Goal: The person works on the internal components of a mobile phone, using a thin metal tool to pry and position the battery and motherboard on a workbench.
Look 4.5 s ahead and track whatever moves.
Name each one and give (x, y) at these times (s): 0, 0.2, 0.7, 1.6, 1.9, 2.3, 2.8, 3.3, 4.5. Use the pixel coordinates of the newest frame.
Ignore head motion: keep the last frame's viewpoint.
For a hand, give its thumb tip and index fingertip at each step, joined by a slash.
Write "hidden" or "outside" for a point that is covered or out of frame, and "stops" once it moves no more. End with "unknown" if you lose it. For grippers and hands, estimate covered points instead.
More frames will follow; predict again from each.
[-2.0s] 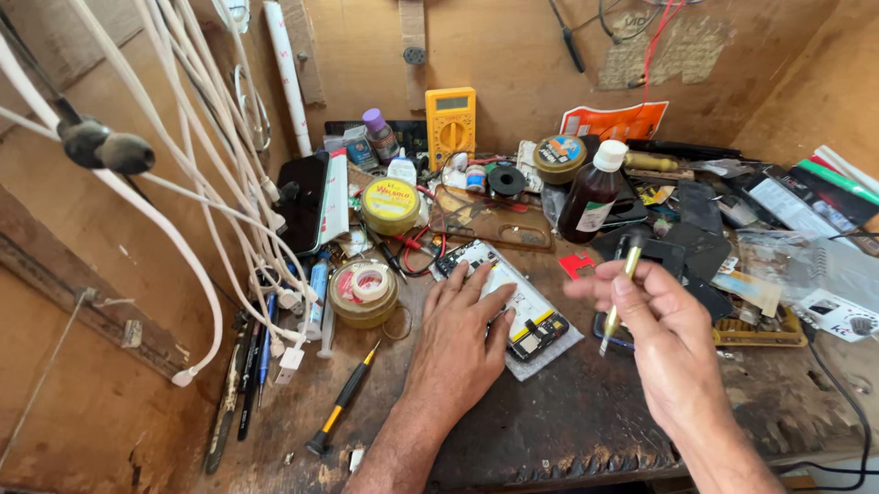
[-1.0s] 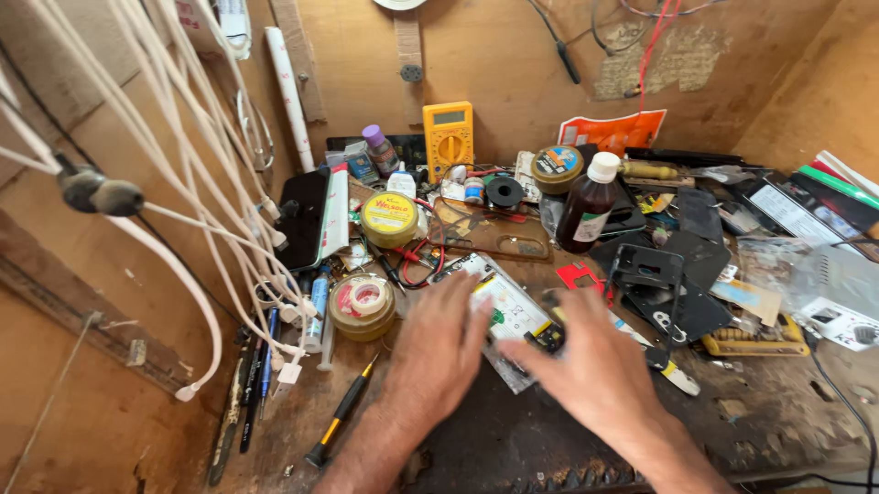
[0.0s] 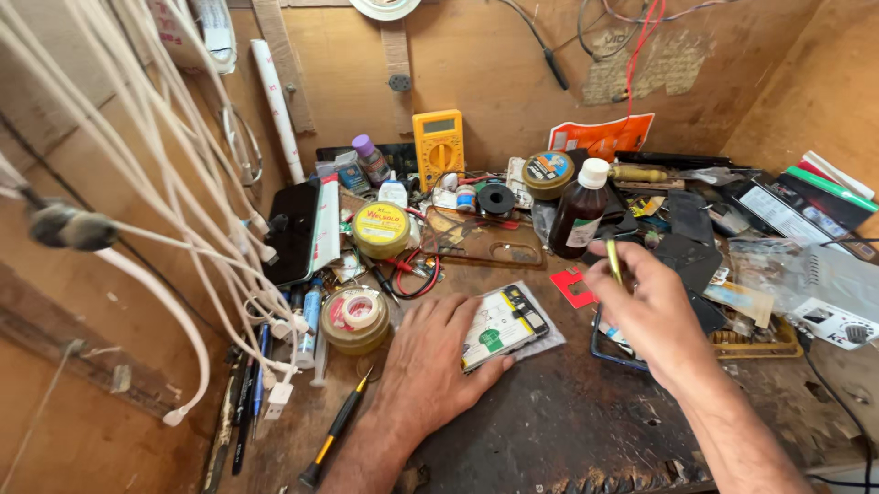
thin gold screwdriver: (615, 268) (617, 264) (568, 262) (557, 277) (551, 277) (552, 279) (550, 280) (549, 276) (555, 274)
left hand: (504, 363)/(476, 300) (498, 350)/(464, 295) (493, 344)/(469, 288) (491, 346)/(462, 280) stops
right hand: (587, 277)/(586, 250) (613, 260)/(600, 251) (561, 268)/(590, 221) (544, 285)/(571, 233) (539, 288)/(558, 234) (544, 292)/(555, 239) (534, 292)/(550, 243) (533, 285)/(551, 234) (549, 283)/(560, 231)

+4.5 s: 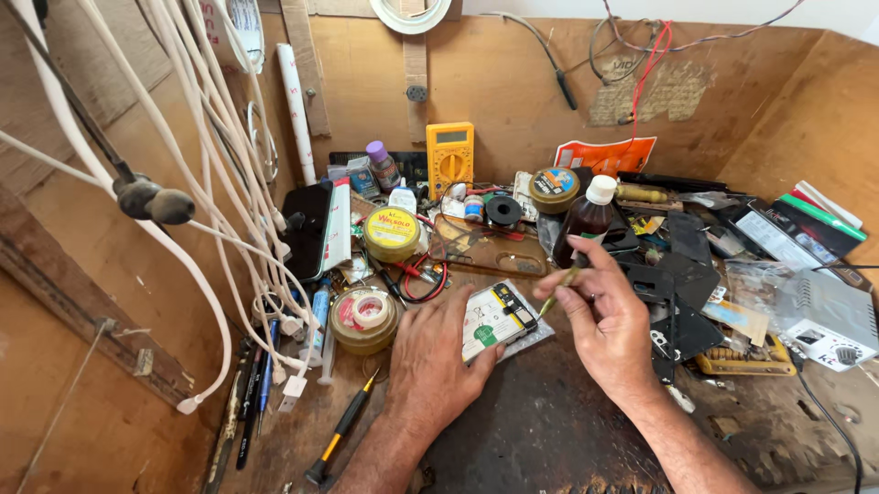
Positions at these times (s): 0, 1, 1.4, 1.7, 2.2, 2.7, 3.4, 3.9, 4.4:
left hand: (497, 351)/(468, 287) (498, 352)/(467, 282) (501, 365)/(451, 268) (500, 361)/(451, 267) (499, 358)/(452, 271) stops

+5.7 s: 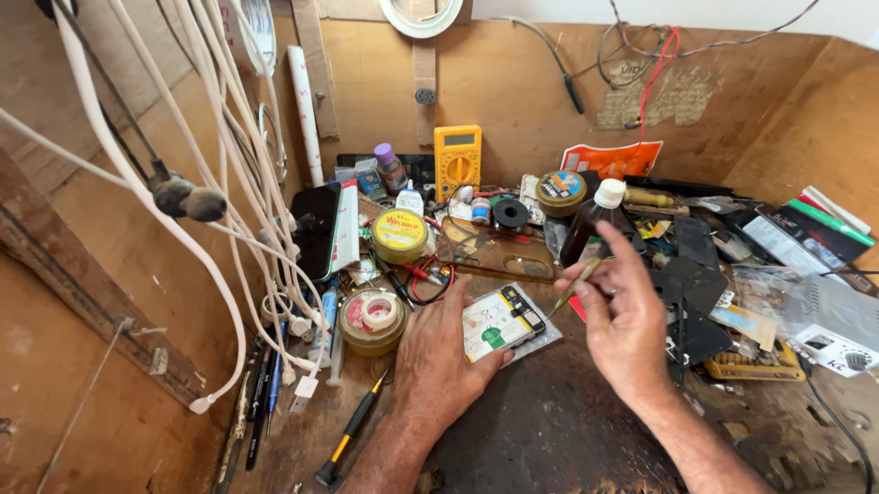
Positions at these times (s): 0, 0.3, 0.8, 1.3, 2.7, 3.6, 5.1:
thin gold screwdriver: (580, 280) (588, 269) (572, 313) (562, 313) (562, 312) (604, 267) (554, 277)
left hand: (507, 358)/(463, 276) (505, 360)/(466, 279) (510, 359)/(470, 278) (509, 361)/(470, 277) (509, 360)/(469, 279) (509, 356)/(475, 276) (507, 361)/(482, 293)
right hand: (581, 289)/(600, 227) (579, 280)/(589, 235) (555, 329)/(562, 323) (552, 329)/(569, 326) (553, 329)/(566, 325) (597, 277)/(585, 267) (546, 285)/(570, 236)

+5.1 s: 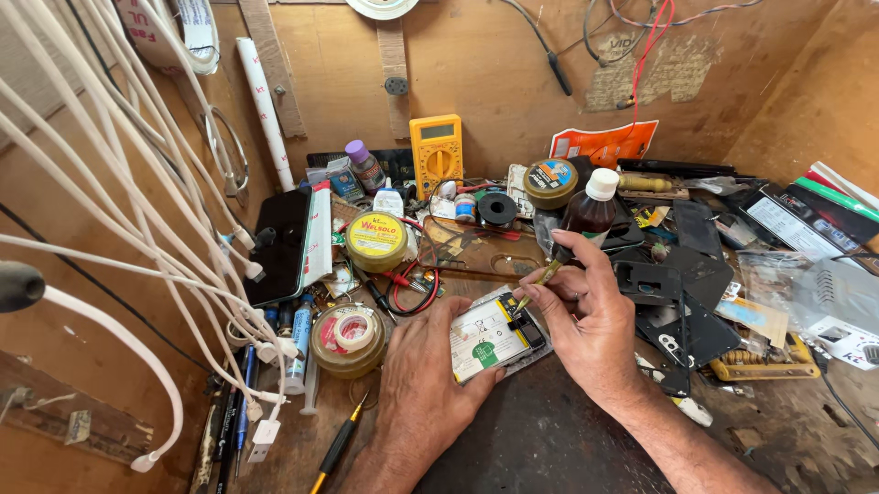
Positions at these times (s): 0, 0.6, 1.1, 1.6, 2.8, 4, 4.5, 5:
thin gold screwdriver: (541, 281) (530, 279) (536, 278) (529, 276) (525, 275) (522, 272) (526, 275) (530, 274)
left hand: (495, 376)/(464, 304) (494, 378)/(461, 306) (494, 377)/(463, 307) (493, 378)/(460, 306) (496, 377)/(462, 305) (495, 375)/(459, 307) (495, 379)/(459, 302) (455, 331)/(462, 302)
right hand: (533, 290)/(556, 236) (511, 295)/(531, 238) (522, 305)/(541, 241) (515, 285)/(527, 235) (524, 286)/(528, 234) (516, 280)/(521, 230) (511, 272)/(521, 224) (522, 271)/(528, 226)

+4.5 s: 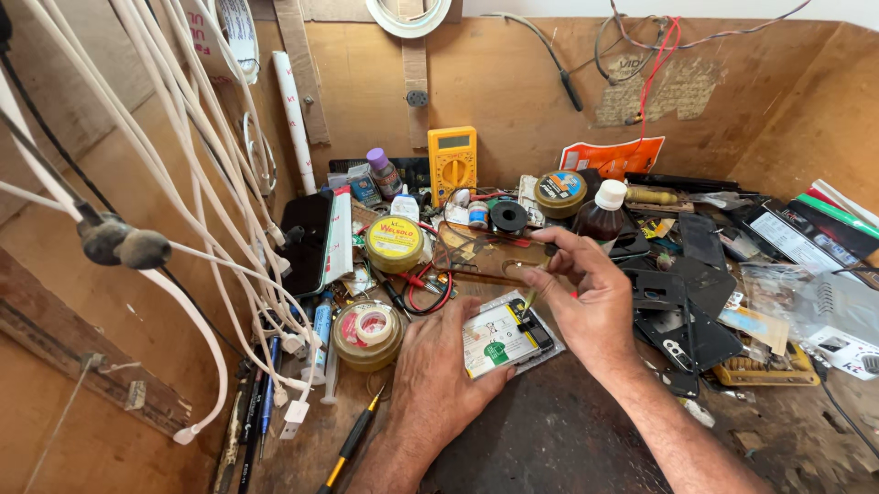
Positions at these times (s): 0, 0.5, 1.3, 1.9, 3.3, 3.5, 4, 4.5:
opened mobile phone with white battery: (497, 338) (508, 337) (504, 336) (503, 337) (443, 348) (443, 348) (443, 348) (507, 338)
thin gold screwdriver: (538, 277) (543, 277) (542, 275) (553, 269) (604, 269) (606, 270) (614, 273) (586, 285)
left hand: (506, 375)/(474, 301) (472, 326)/(477, 300) (492, 349)/(481, 302) (490, 357)/(479, 310) (568, 318)/(558, 295) (567, 312)/(560, 300) (547, 302)/(554, 299) (522, 359)/(487, 301)
right hand: (524, 274)/(535, 229) (535, 274)/(542, 231) (544, 270)/(548, 220) (557, 268)/(568, 212) (609, 267)/(631, 225) (613, 265)/(636, 223) (626, 265)/(652, 224) (586, 278)/(601, 236)

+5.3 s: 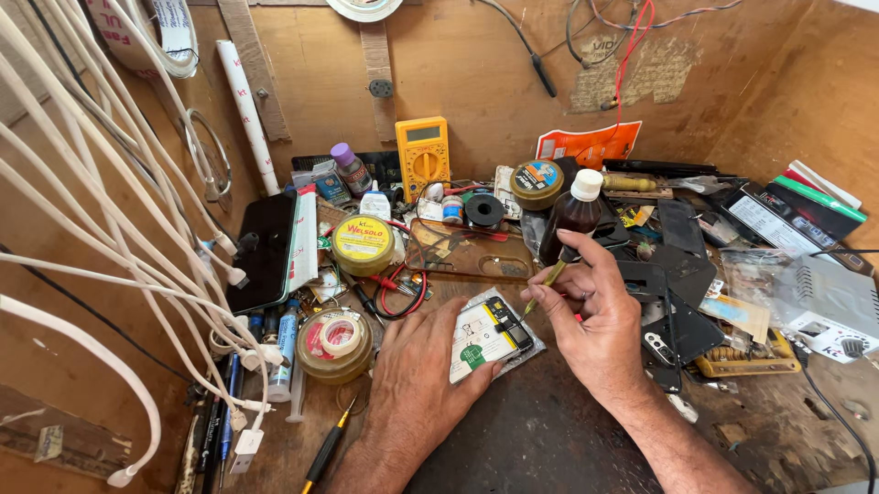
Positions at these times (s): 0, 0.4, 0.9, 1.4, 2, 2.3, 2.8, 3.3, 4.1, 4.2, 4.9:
right hand: (540, 291)/(562, 235) (527, 292)/(550, 239) (526, 294)/(544, 236) (528, 297)/(540, 241) (520, 300)/(535, 241) (530, 302)/(547, 239) (527, 296)/(540, 239) (526, 280)/(533, 232) (535, 279)/(536, 231) (524, 285)/(532, 234) (535, 276)/(537, 230)

